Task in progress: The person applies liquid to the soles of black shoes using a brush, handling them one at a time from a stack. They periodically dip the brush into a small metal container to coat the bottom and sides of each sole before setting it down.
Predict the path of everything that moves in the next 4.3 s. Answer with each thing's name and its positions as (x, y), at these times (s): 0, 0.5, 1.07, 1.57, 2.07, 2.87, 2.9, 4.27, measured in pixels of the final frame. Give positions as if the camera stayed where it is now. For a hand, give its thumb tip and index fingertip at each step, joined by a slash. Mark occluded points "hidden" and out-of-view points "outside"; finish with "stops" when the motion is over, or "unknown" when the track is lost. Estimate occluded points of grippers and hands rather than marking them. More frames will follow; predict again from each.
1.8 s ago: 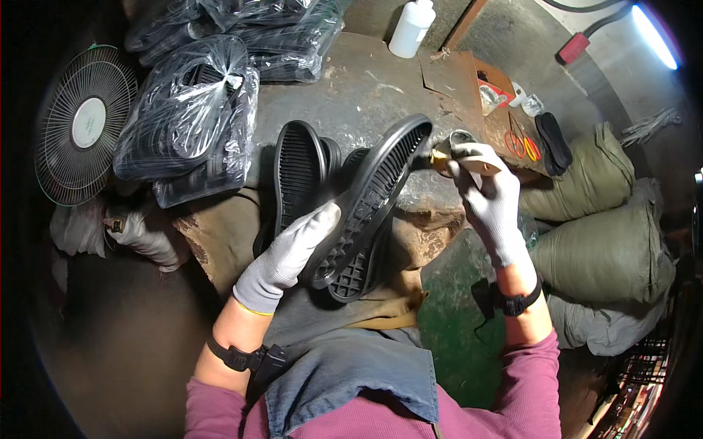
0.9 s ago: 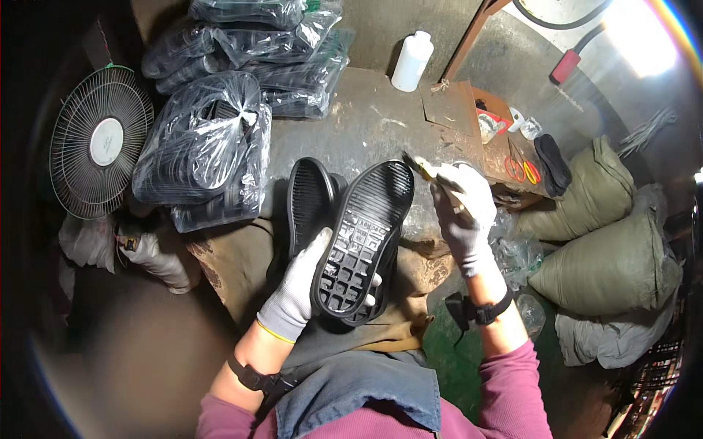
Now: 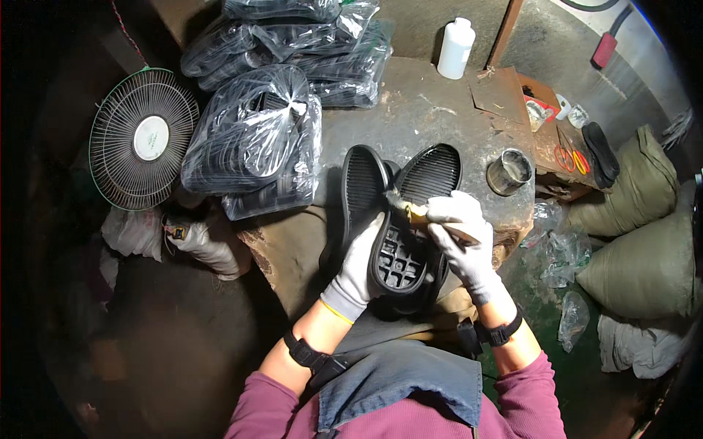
wooden-handled brush: (424, 216) (411, 273) (419, 224) (470, 132) (420, 168) (412, 258) (409, 252) (519, 150)
black rubber shoe sole: (412, 225) (389, 173) (399, 186) (392, 211) (386, 227) (356, 150) (355, 150) hidden
left hand: (384, 213)/(416, 207) (339, 187)/(396, 192) (366, 201)/(383, 188) (353, 213)/(392, 212) (353, 215)/(397, 216) (294, 185)/(354, 177) (289, 183)/(348, 174) (268, 269)/(270, 258)
right hand: (429, 229)/(429, 219) (428, 288)/(427, 279) (420, 231)/(423, 218) (480, 133)/(480, 126) (422, 175)/(425, 167) (419, 275)/(416, 264) (423, 268)/(422, 255) (513, 146)/(519, 136)

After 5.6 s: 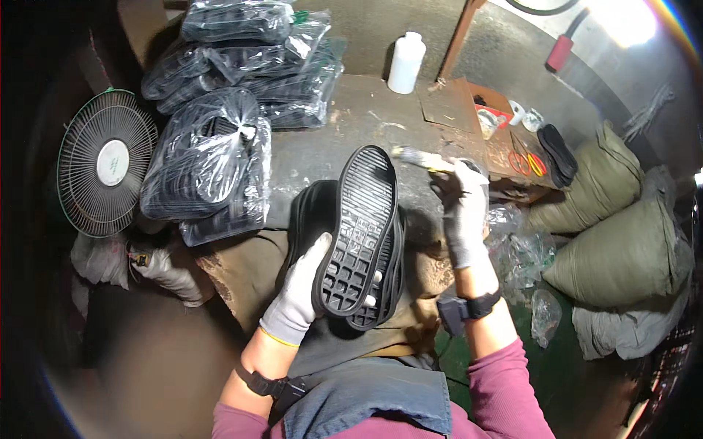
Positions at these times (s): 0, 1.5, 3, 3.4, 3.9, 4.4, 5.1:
wooden-handled brush: (435, 162) (411, 187) (356, 238) (332, 304) (338, 285) (372, 178) (466, 167)
black rubber shoe sole: (358, 230) (355, 234) (343, 246) (325, 198) (336, 192) (323, 257) hidden
left hand: (321, 234)/(363, 234) (331, 252)/(345, 226) (310, 245)/(341, 237) (282, 225)/(324, 217) (289, 235)/(301, 219) (288, 279)/(310, 264) (237, 298)/(236, 284)
right hand: (462, 168)/(454, 161) (415, 193)/(417, 187) (365, 252)/(364, 243) (355, 321)/(343, 312) (343, 286)/(341, 273) (374, 180)/(375, 170) (484, 172)/(481, 161)

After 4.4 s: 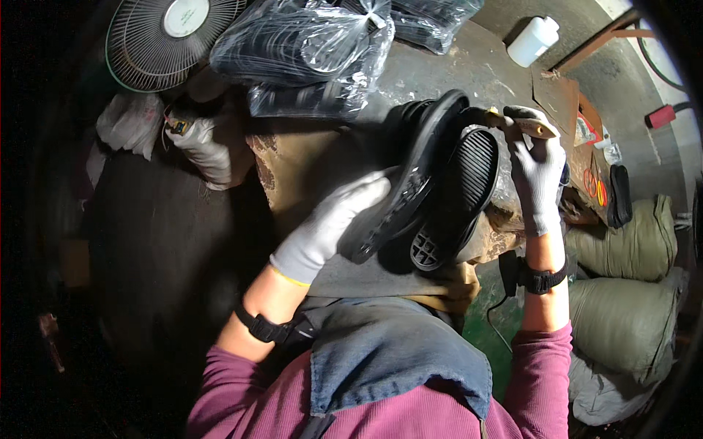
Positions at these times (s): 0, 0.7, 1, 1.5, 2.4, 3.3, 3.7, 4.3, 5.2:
wooden-handled brush: (503, 122) (571, 159) (587, 179) (560, 173) (557, 131) (468, 221) (531, 176) (529, 130) (491, 130)
black rubber shoe sole: (438, 149) (438, 149) (442, 167) (518, 127) (540, 153) (491, 134) (505, 154) (503, 173) (476, 163)
left hand: (373, 184)/(400, 178) (287, 190)/(291, 175) (427, 178)/(449, 176) (443, 120)/(440, 105) (451, 137)/(493, 158) (439, 132)/(457, 152) (441, 151)/(462, 161) (429, 159)/(466, 185) (419, 150)/(464, 165)
right hand: (505, 126)/(509, 117) (586, 172)/(583, 161) (587, 183)/(589, 178) (560, 171)/(562, 173) (575, 147)/(570, 135) (471, 239)/(476, 228) (535, 175)/(539, 166) (523, 134)/(527, 126) (493, 143)/(496, 135)

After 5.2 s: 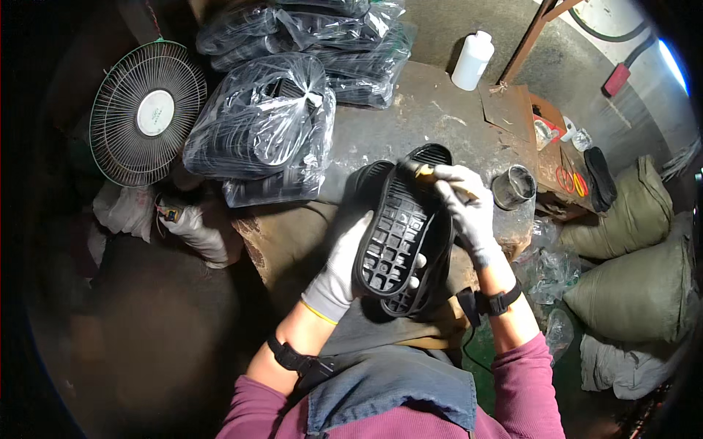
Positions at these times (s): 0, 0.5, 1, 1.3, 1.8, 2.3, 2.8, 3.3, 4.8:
wooden-handled brush: (433, 176) (383, 270) (390, 260) (435, 194) (469, 181) (535, 184) (538, 185) (550, 189) (437, 262)
black rubber shoe sole: (397, 230) (384, 182) (384, 172) (384, 218) (243, 305) hidden hidden hidden hidden
black rubber shoe sole: (371, 192) (371, 192) (371, 192) (371, 192) (371, 192) (371, 192) (370, 223) (385, 194) (419, 200)
left hand: (371, 214)/(414, 217) (345, 191)/(392, 195) (330, 195)/(351, 189) (352, 216)/(372, 209) (216, 319)/(244, 311) (296, 262)/(290, 256) (345, 237)/(335, 232) (357, 218)/(378, 194) (389, 197)/(420, 205)
right hand: (438, 187)/(439, 179) (401, 288)/(395, 279) (392, 265)/(395, 254) (440, 198)/(444, 189) (480, 179)/(479, 169) (538, 181)/(542, 175) (541, 184)/(542, 184) (563, 194)/(554, 187) (442, 269)/(447, 260)

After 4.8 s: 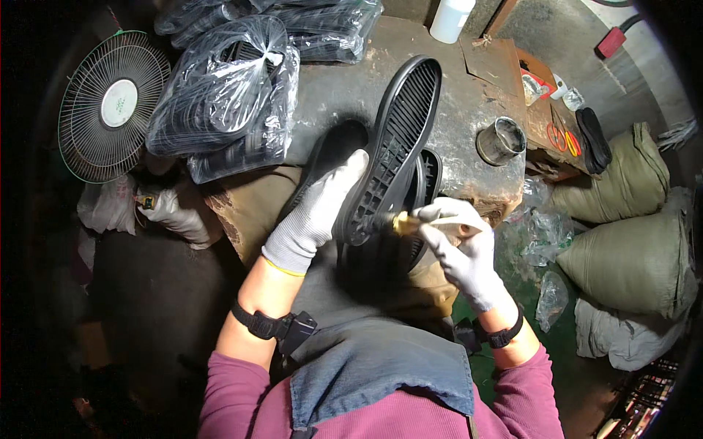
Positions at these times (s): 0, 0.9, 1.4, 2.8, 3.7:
wooden-handled brush: (415, 224) (447, 117) (420, 152) (369, 214) (485, 113)
black rubber shoe sole: (390, 154) (392, 200) (376, 212) (349, 132) (167, 351)
left hand: (356, 152)/(394, 160) (356, 197)/(398, 211) (349, 196)/(393, 208) (300, 173)/(326, 156) (171, 367)/(175, 339)
right hand: (422, 232)/(426, 221) (445, 131)/(443, 116) (422, 165)/(426, 157) (371, 228)/(371, 211) (508, 120)/(500, 107)

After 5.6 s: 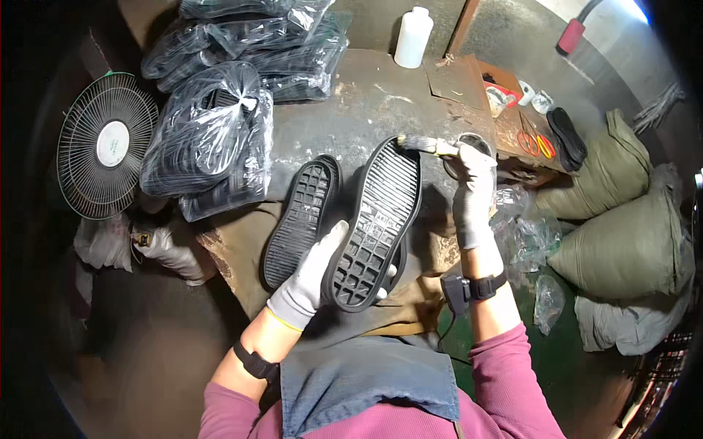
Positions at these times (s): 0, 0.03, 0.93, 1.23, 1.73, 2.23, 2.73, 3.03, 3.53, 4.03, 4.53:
wooden-handled brush: (444, 148) (442, 148) (359, 264) (383, 213) (399, 175) (407, 159) (399, 152) (348, 202) (320, 275) (307, 264) (368, 118)
black rubber shoe sole: (376, 225) (374, 226) (329, 191) (335, 205) (336, 220) (344, 231) (341, 224) (332, 219) (298, 178) (284, 177) (308, 202)
left hand: (336, 222)/(380, 228) (338, 223)/(381, 230) (295, 196)/(338, 201) (308, 212)/(326, 195) (321, 228)/(337, 212) (315, 227)/(355, 230) (310, 221)/(349, 226) (305, 216)/(341, 210) (267, 195)/(322, 194) (252, 216)/(274, 201) (280, 203)/(317, 205)
right hand: (464, 152)/(454, 145) (463, 153)/(454, 146) (370, 266)/(370, 261) (385, 216)/(388, 207) (403, 185)/(402, 176) (408, 167)/(412, 157) (404, 160)/(406, 154) (357, 212)/(357, 201) (346, 294)/(337, 284) (316, 267)/(316, 249) (373, 114)/(378, 108)

